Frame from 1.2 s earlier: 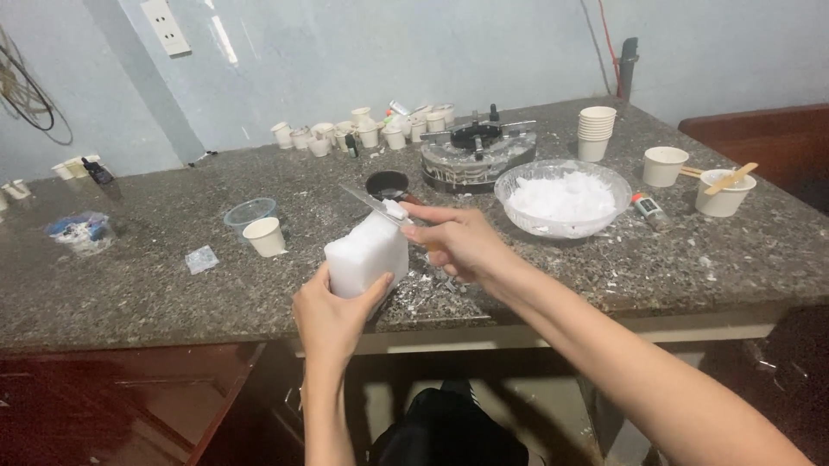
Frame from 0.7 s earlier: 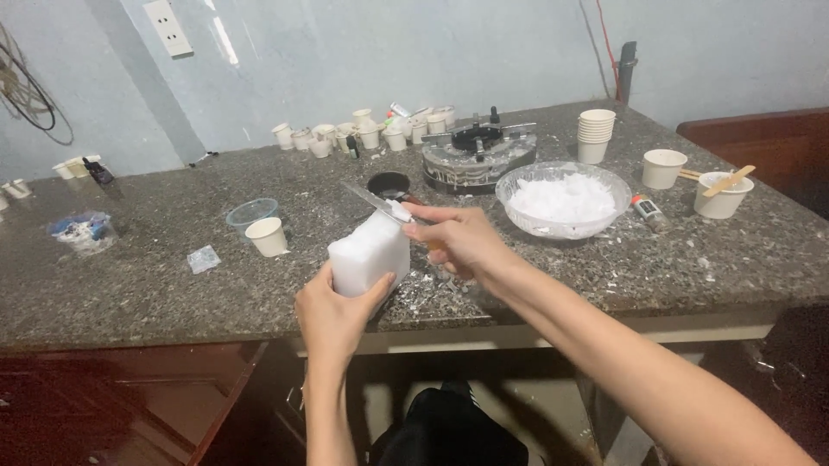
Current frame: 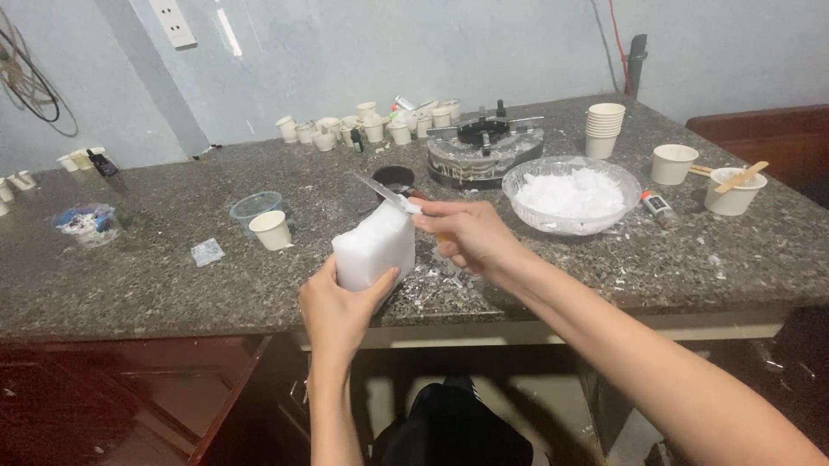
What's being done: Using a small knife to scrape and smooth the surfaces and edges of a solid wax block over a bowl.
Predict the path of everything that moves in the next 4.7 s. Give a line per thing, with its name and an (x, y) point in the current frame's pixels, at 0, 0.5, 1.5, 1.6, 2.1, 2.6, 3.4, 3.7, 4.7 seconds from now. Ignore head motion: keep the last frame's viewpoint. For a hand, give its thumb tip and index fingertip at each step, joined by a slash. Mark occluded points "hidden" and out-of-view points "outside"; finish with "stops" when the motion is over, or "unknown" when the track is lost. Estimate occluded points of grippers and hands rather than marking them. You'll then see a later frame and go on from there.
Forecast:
small knife with yellow handle: (420, 217) (450, 225) (469, 233) (469, 232) (417, 231) (417, 221) (409, 231) (411, 228) (417, 228)
right hand: (416, 215)/(413, 203) (444, 218)/(440, 216) (464, 222)/(457, 248) (461, 215)/(454, 246) (414, 229)/(415, 203) (410, 224)/(406, 203) (410, 231)/(407, 203) (409, 226)/(407, 202) (410, 222)/(407, 201)

